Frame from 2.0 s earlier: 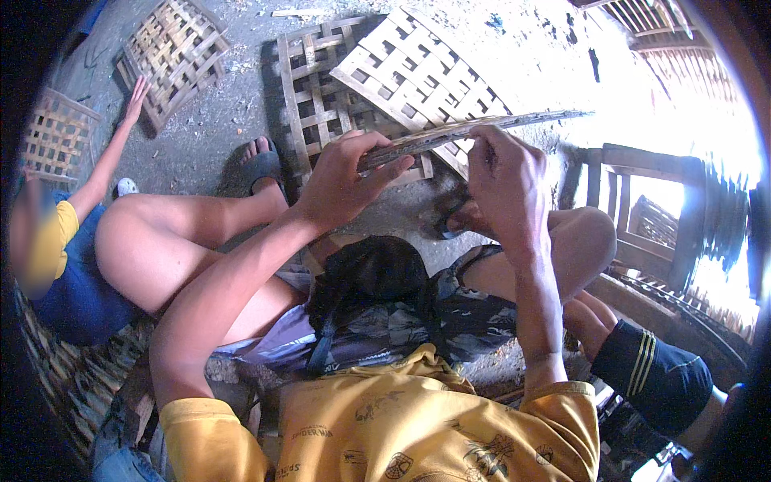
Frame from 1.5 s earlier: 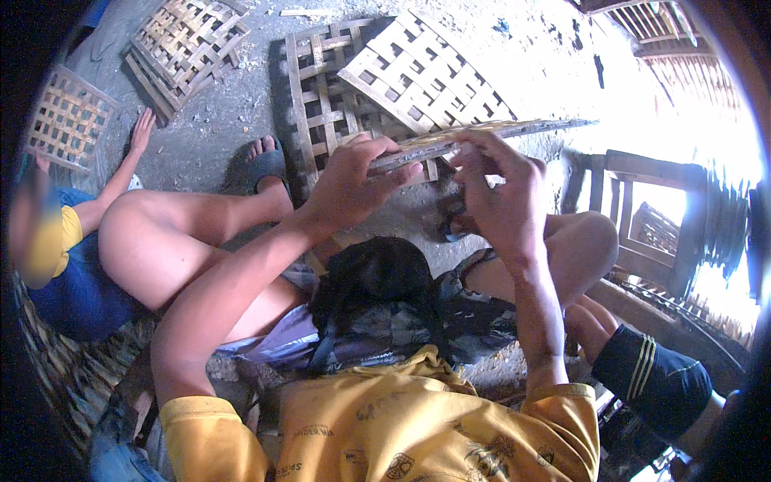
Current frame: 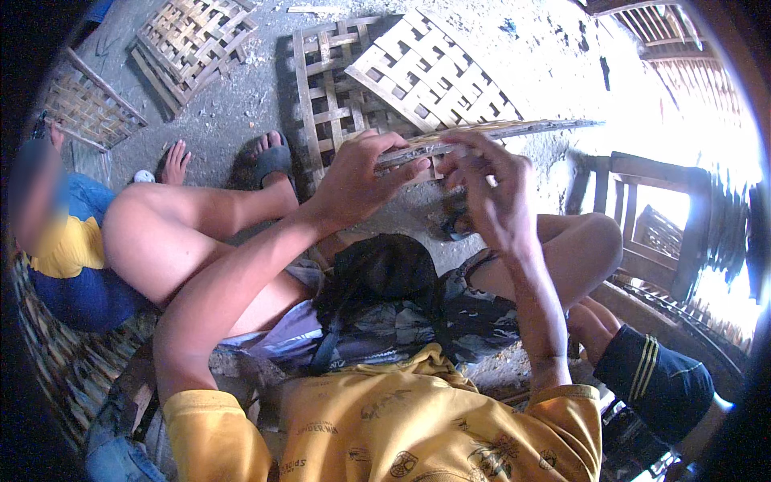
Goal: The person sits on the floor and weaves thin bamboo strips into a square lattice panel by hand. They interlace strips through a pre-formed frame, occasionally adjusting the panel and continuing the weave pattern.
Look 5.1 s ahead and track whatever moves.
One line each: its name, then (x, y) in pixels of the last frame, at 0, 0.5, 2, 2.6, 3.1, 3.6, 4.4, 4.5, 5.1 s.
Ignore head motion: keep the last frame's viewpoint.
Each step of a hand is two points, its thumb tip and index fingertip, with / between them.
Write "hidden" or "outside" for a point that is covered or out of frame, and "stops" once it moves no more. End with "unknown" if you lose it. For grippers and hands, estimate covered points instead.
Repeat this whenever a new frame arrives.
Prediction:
left hand: (428, 167)/(404, 156) (428, 169)/(406, 155) (427, 170)/(406, 143) (425, 167)/(405, 145) (422, 165)/(404, 143) (423, 164)/(403, 142) (420, 167)/(403, 145) (421, 166)/(404, 144) (415, 154)/(395, 137)
right hand: (459, 162)/(445, 147) (451, 162)/(439, 148) (464, 145)/(431, 144) (448, 147)/(425, 148) (456, 144)/(434, 142) (451, 144)/(440, 142) (444, 146)/(433, 149) (450, 145)/(440, 146) (506, 126)/(495, 122)

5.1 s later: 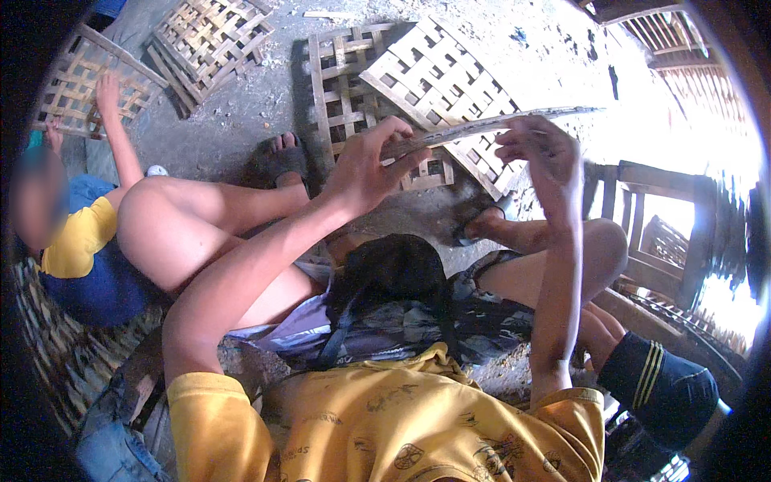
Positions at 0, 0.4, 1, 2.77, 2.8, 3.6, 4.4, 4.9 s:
woven bamboo lattice panel: (484, 124) (489, 129) (489, 129) (489, 140) (491, 142) (479, 145) (493, 152) (492, 153)
left hand: (426, 157)/(408, 140) (429, 164)/(411, 146) (423, 173)/(412, 152) (414, 182)/(410, 174) (415, 182)/(411, 173) (402, 183)/(392, 170) (410, 190)/(389, 193) (410, 189)/(389, 193)
right hand: (514, 131)/(503, 127) (458, 138)/(449, 145) (446, 149)/(436, 154) (442, 171)/(445, 169) (443, 170)/(448, 168) (570, 138)/(570, 135) (546, 156)/(542, 153) (541, 153)/(537, 151)

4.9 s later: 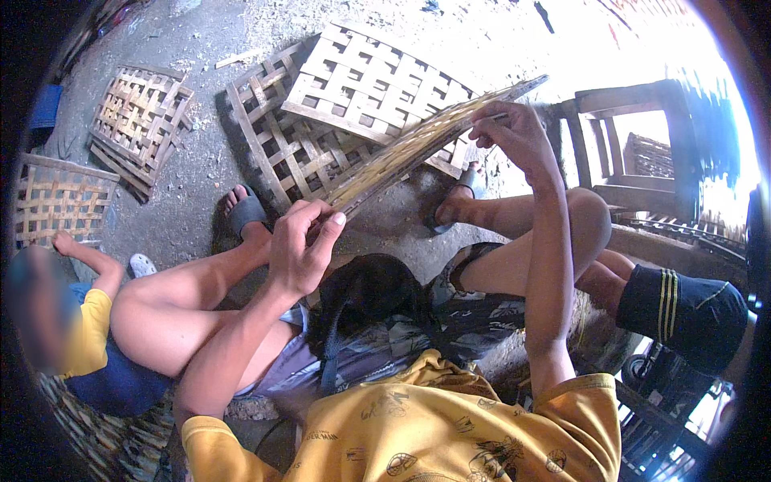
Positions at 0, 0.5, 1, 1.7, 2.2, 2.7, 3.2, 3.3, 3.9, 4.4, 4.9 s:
woven bamboo lattice panel: (419, 143) (424, 147) (426, 130) (427, 128) (422, 125) (425, 126) (432, 127) (425, 127) (429, 141) (425, 136) (424, 134)
small thin bamboo stick: (493, 117) (543, 102) (513, 103) (507, 94) (499, 94) (490, 92) hidden hidden hidden hidden hidden
left hand: (343, 214)/(331, 221) (341, 218)/(329, 222) (332, 210)/(324, 218) (333, 213)/(325, 222) (327, 212)/(321, 222) (332, 215)/(323, 224) (332, 219)/(324, 226) (330, 219)/(321, 226) (336, 227)/(326, 233) stops
right hand: (475, 122)/(472, 121) (512, 103)/(509, 103) (498, 100)/(494, 101) (493, 93)/(489, 89) (501, 88)/(494, 89) (483, 89)/(479, 91) (507, 80)/(506, 81) (510, 79)/(507, 79) (511, 84)/(508, 87) (514, 96)/(508, 92) (527, 86)/(525, 80)

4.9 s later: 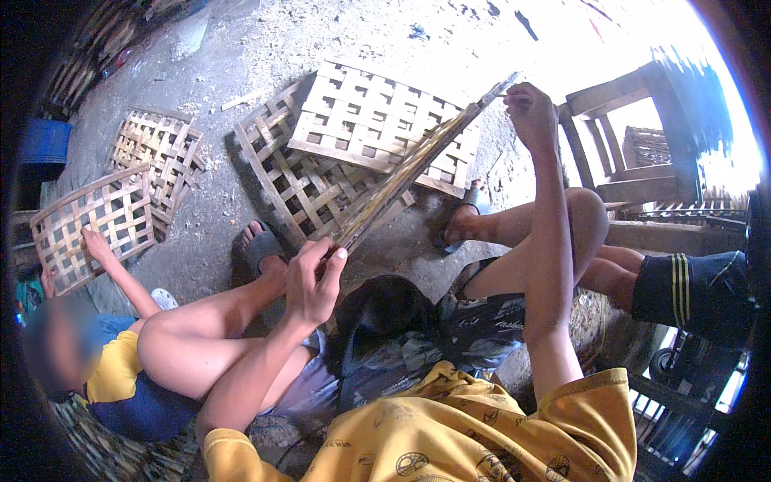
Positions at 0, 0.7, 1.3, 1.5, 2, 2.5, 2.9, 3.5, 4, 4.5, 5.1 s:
woven bamboo lattice panel: (417, 159) (418, 167) (415, 159) (421, 154) (421, 158) (413, 159) (378, 161) (330, 175) (291, 189) (300, 201) (296, 206)
small thin bamboo stick: hidden hidden hidden hidden hidden hidden hidden (419, 92) (349, 174) (344, 228) (334, 247)
left hand: (343, 250)/(334, 258) (345, 253)/(336, 260) (343, 252)/(335, 259) (343, 251)/(334, 259) (348, 251)/(338, 260) (347, 252)/(337, 259) (308, 213)/(320, 232) (248, 155)/(265, 150) (188, 85)/(205, 97) (226, 79)/(240, 53) (208, 85)/(220, 86)
right hand: (510, 97)/(507, 93) (490, 107)/(494, 102) (540, 113)/(546, 118) (515, 106)/(522, 109) (479, 100)/(489, 117) (483, 101)/(489, 112) (478, 92)/(471, 93) (422, 116)/(406, 105) (356, 172)/(346, 166) (358, 228)/(348, 222) (355, 259)/(343, 249)

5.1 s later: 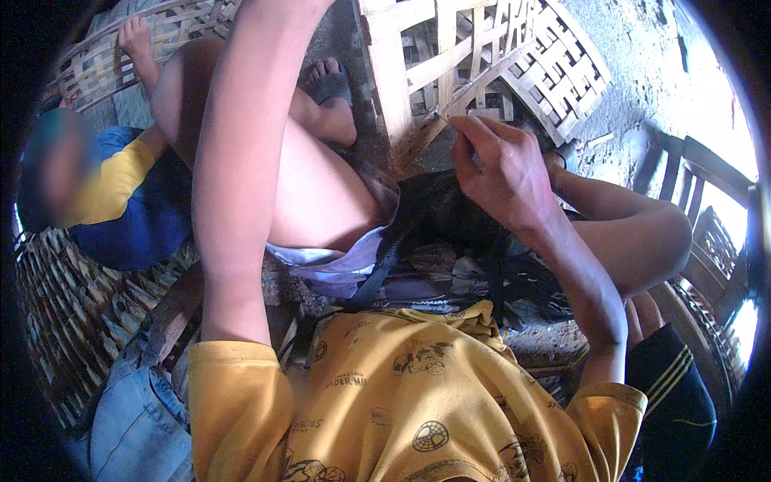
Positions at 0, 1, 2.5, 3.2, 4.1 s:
small thin bamboo stick: (446, 117) (446, 97) (478, 127) (460, 111) (455, 118)
right hand: (462, 142)/(455, 124) (470, 120)/(442, 95) (484, 143)/(498, 130) (477, 118)/(469, 107) (468, 122)/(460, 114)

